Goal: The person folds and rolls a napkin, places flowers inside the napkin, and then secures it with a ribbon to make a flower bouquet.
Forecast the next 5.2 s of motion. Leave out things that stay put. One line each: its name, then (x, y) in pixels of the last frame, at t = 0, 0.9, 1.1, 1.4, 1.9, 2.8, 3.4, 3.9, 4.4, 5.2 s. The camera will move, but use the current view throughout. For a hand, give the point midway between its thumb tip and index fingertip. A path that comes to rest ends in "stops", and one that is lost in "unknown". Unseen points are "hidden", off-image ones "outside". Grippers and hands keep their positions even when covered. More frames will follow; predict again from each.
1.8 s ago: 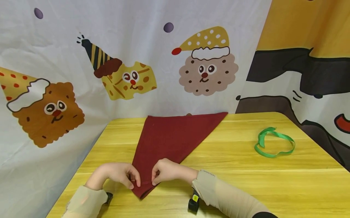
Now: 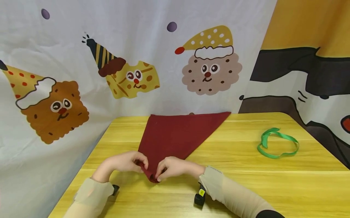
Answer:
left hand: (145, 172) (155, 166) (155, 165) (157, 165) (160, 164) (151, 157) (151, 157) (150, 157) (152, 159) (154, 175)
right hand: (158, 181) (158, 173) (157, 171) (159, 169) (167, 169) (165, 167) (167, 166) (167, 171) (167, 171) (167, 175)

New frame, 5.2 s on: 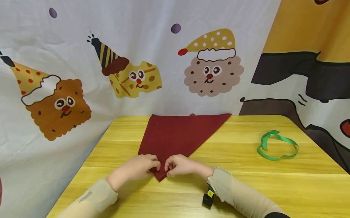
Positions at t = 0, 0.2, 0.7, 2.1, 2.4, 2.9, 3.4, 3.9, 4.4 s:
dark red cloth napkin: (175, 137) (175, 138) (176, 136) (179, 134) stops
left hand: (156, 174) (156, 173) (161, 165) (171, 161) (173, 163) (174, 165) (173, 165) (171, 162) (172, 160)
right hand: (168, 175) (166, 176) (164, 175) (176, 159) (179, 159) (181, 154) (179, 164) (178, 168) (178, 164)

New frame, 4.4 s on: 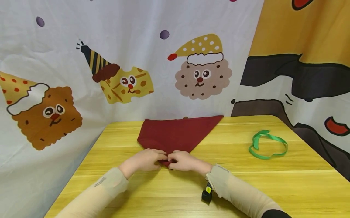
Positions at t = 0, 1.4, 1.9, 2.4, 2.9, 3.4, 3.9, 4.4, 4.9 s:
dark red cloth napkin: (173, 136) (181, 133) stops
left hand: (165, 163) (177, 147) (180, 145) (182, 155) (182, 158) (180, 158) (179, 159) (179, 159) (177, 157)
right hand: (171, 167) (181, 152) (183, 151) (186, 150) (187, 153) (186, 158) (183, 159) (181, 162) (182, 159)

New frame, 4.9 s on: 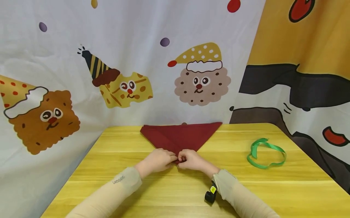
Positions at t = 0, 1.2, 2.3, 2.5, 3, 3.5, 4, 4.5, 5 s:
left hand: (175, 163) (173, 159) (173, 160) (173, 160) (175, 156) (180, 149) (182, 149) (186, 154) (190, 157)
right hand: (180, 165) (181, 163) (188, 159) (185, 162) (181, 162) (186, 154) (188, 150) (191, 148) (195, 147)

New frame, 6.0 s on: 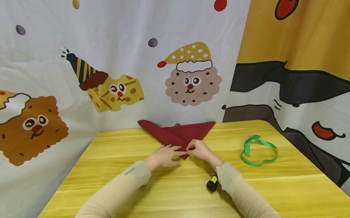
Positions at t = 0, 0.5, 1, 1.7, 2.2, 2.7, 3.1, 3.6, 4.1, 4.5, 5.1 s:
left hand: (185, 159) (185, 158) (182, 160) (179, 163) (180, 160) (179, 159) (180, 158) (180, 160) (179, 157) (181, 156) (181, 149)
right hand: (188, 152) (188, 152) (188, 155) (187, 157) (187, 157) (186, 159) (188, 159) (187, 159) (183, 162) (188, 158) (190, 154)

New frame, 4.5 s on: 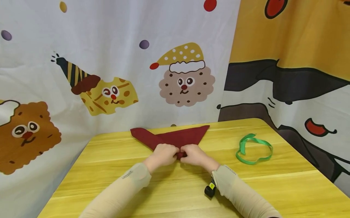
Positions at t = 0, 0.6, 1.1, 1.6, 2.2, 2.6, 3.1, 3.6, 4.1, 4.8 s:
left hand: (176, 157) (176, 150) (181, 152) (185, 157) (190, 157) (192, 156) (192, 159) (191, 165) (187, 158) (183, 153)
right hand: (183, 159) (186, 155) (188, 149) (190, 147) (193, 145) (193, 143) (191, 150) (191, 156) stops

